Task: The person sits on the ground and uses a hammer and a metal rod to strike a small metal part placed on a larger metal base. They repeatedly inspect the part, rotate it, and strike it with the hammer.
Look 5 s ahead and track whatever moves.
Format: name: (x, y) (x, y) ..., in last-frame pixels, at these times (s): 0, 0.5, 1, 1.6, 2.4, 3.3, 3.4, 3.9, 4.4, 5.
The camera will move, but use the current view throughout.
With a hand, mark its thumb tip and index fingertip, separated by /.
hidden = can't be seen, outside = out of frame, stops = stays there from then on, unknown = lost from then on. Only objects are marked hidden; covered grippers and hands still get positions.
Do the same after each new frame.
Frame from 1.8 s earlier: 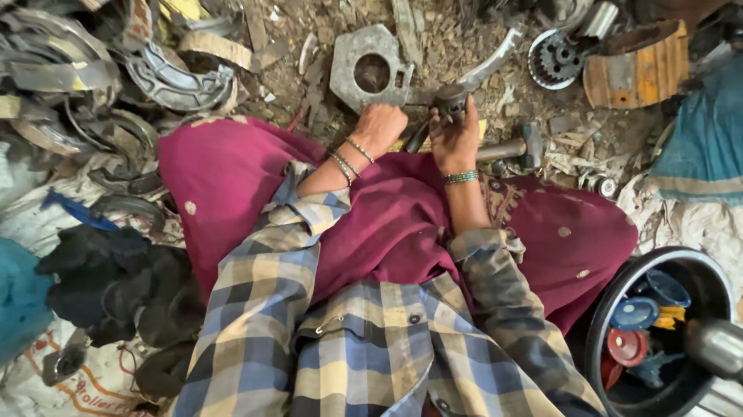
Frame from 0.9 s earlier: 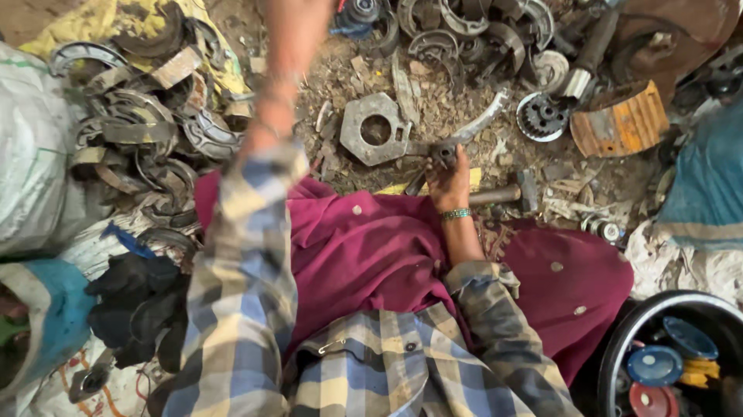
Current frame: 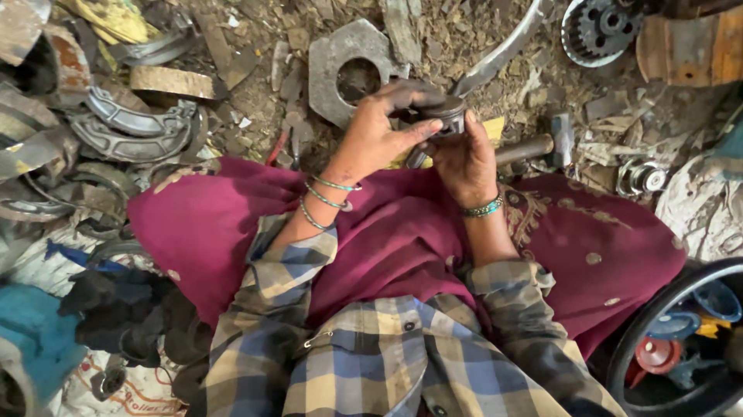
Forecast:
small metal piston: (442, 115) (443, 124) (441, 125) (447, 133) (434, 128) (436, 126) (435, 125) (432, 123) (430, 120) (424, 117)
left hand: (436, 128)/(437, 103) (433, 132)/(437, 108) (435, 130)/(431, 109) (437, 155)/(451, 106) (435, 146)/(437, 107) (428, 157)/(430, 95) (427, 157)/(429, 97) (427, 155)/(429, 99) (419, 150)/(419, 95) (418, 144)/(409, 112)
right hand: (473, 116)/(447, 106) (471, 114)/(446, 113) (471, 113)/(445, 110) (485, 108)/(443, 121) (463, 115)/(438, 113) (455, 129)/(439, 100) (453, 131)/(439, 99) (448, 134)/(435, 100) (440, 131)/(434, 99) (433, 127)/(424, 105)

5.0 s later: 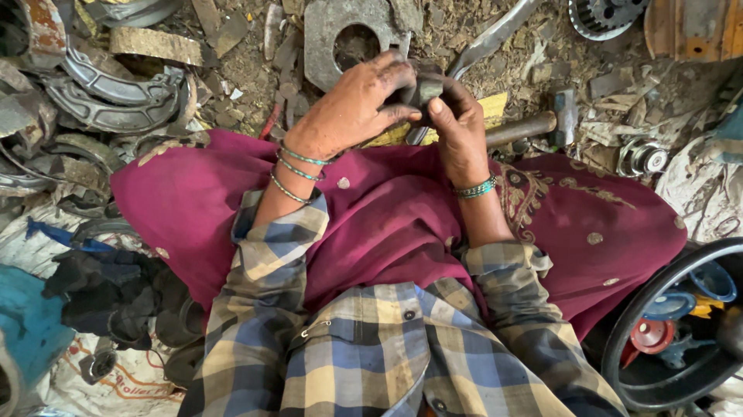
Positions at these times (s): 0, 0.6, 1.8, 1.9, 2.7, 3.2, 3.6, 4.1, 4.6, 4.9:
small metal piston: (424, 90) (423, 96) (434, 87) (431, 86) (439, 87) (432, 91) (427, 92) (413, 98) (409, 121) (413, 120)
left hand: (418, 119)/(408, 85) (412, 121)/(404, 96) (420, 86)/(411, 71) (417, 74)/(405, 62) (408, 95)/(429, 72) (419, 79)/(426, 62) (417, 83)/(418, 47) (396, 86)/(403, 70) (388, 99)/(393, 86) (392, 98)/(400, 87)
right hand: (434, 101)/(424, 78) (427, 99)/(424, 87) (433, 100)/(436, 76) (423, 103)/(444, 68) (426, 106)/(446, 62) (411, 116)/(446, 70) (416, 102)/(451, 70) (409, 110)/(430, 71) (405, 134)/(414, 89) (407, 140)/(421, 93)

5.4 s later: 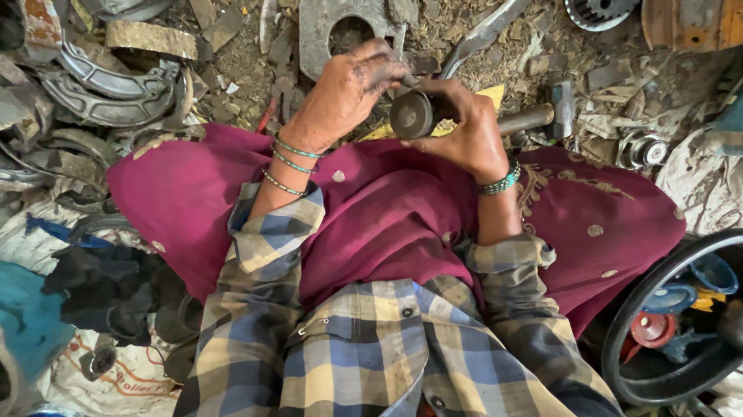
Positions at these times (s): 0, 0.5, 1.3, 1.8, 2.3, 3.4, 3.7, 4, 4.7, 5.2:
small metal piston: (413, 114) (421, 111) (418, 110) (408, 116) (429, 104) (450, 66) (442, 73) (437, 69) (446, 85) (455, 97)
thin metal piston ring: hidden hidden (404, 94) (407, 108) (417, 103) hidden hidden hidden hidden hidden
left hand: (391, 86)/(405, 72) (397, 95)/(409, 80) (409, 86)/(404, 74) (414, 104)/(410, 89) (405, 105)/(407, 92) (393, 8)/outside outside (404, 72)/(397, 30) (430, 97)/(430, 66) (430, 104)/(441, 79)
right hand: (406, 139)/(421, 85) (415, 139)/(428, 84) (408, 136)/(422, 79) (403, 143)/(414, 86) (437, 131)/(425, 81) (464, 54)/(449, 63) (456, 58)/(445, 64) (467, 60)/(439, 56) (476, 72)/(431, 83) (484, 78)/(439, 86)

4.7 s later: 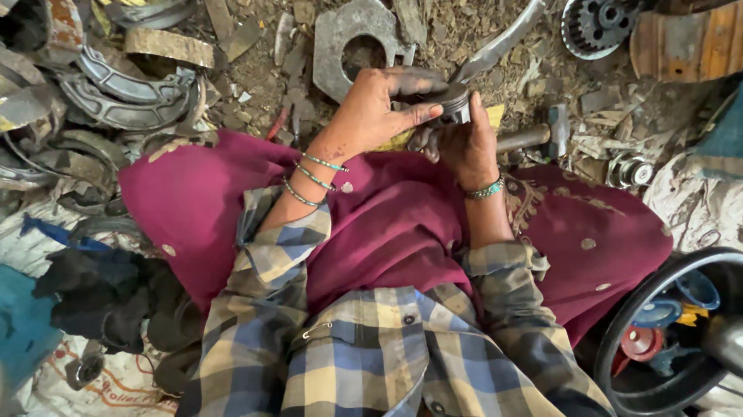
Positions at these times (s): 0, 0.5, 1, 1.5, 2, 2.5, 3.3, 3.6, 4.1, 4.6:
small metal piston: (450, 103) (460, 114) (456, 127) (439, 109) (450, 115) (443, 120) (436, 114) (439, 113) (440, 109) (441, 99)
left hand: (438, 113)/(437, 84) (438, 120)/(449, 97) (451, 143)/(469, 97) (442, 125)/(451, 78) (439, 134)/(463, 93) (423, 144)/(446, 111) (427, 135)/(448, 92) (434, 125)/(453, 88) (432, 120)/(446, 89) (429, 122)/(451, 82)
right hand: (479, 91)/(435, 100) (485, 97)/(443, 103) (482, 106)/(432, 119) (477, 102)/(436, 106) (483, 94)/(433, 100) (470, 93)/(424, 118) (465, 99)/(433, 96) (464, 112)/(439, 94) (459, 111)/(442, 97) (454, 116)/(451, 83)

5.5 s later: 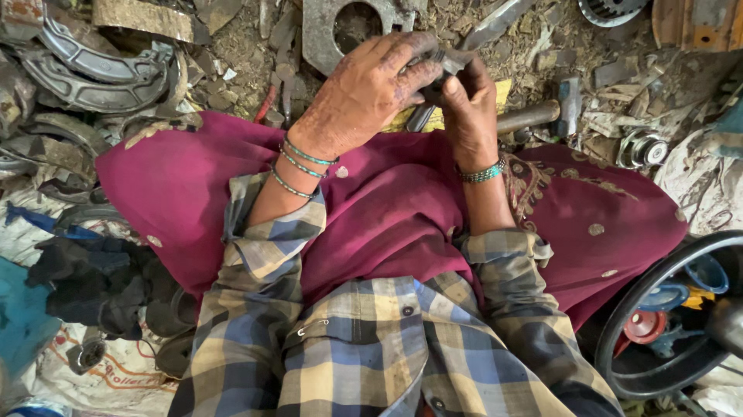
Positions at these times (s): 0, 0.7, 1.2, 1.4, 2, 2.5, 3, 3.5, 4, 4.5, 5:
small metal piston: (440, 72) (431, 83) (434, 84) (431, 86) (437, 87) (439, 87) (438, 87) (424, 76) (414, 75) (411, 74) (429, 66)
left hand: (417, 100)/(440, 63) (433, 110)/(431, 49) (429, 106)/(437, 48) (425, 102)/(437, 46) (431, 109)/(444, 49) (429, 118)/(451, 54) (436, 119)/(439, 52) (415, 108)/(419, 42) (400, 99)/(416, 40) (402, 104)/(408, 36) (416, 94)/(402, 44)
right hand: (450, 81)/(444, 57) (466, 89)/(436, 62) (461, 94)/(438, 63) (456, 94)/(437, 65) (471, 77)/(434, 67) (477, 66)/(438, 67) (465, 80)/(444, 65) (428, 102)/(443, 44) (412, 107)/(436, 47) (410, 104)/(434, 49) (435, 81)/(444, 52)

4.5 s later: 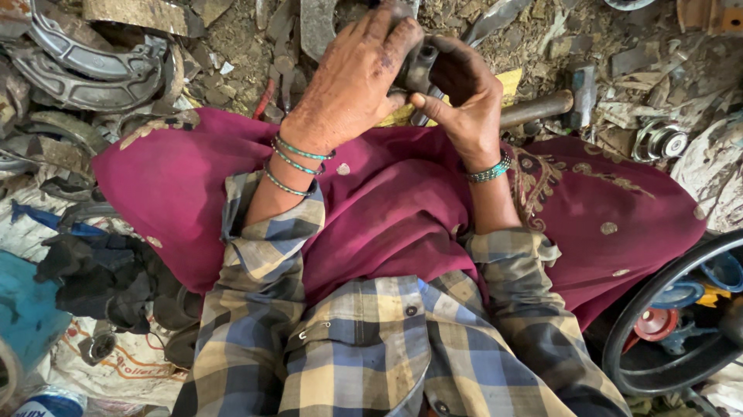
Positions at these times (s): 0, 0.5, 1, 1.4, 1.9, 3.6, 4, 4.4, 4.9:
small metal piston: (416, 66) (435, 56) (448, 55) (449, 48) (452, 51) (435, 47) (434, 63) (438, 75) (449, 72)
thin metal piston ring: hidden hidden (428, 62) (419, 47) (417, 36) hidden hidden hidden hidden
left hand: (406, 98)/(413, 25) (421, 88)/(406, 34) (424, 69)/(419, 42) (444, 61)/(424, 8) (424, 36)/(426, 19) (387, 3)/outside (432, 77)/(432, 32) (426, 91)/(433, 45) (429, 85)/(431, 49)
right hand: (414, 98)/(441, 39) (441, 74)/(451, 41) (471, 58)/(457, 41) (462, 64)/(466, 35) (457, 74)/(475, 28) (451, 57)/(448, 27) (461, 67)/(446, 44) (474, 75)/(447, 55) (488, 57)/(425, 81)

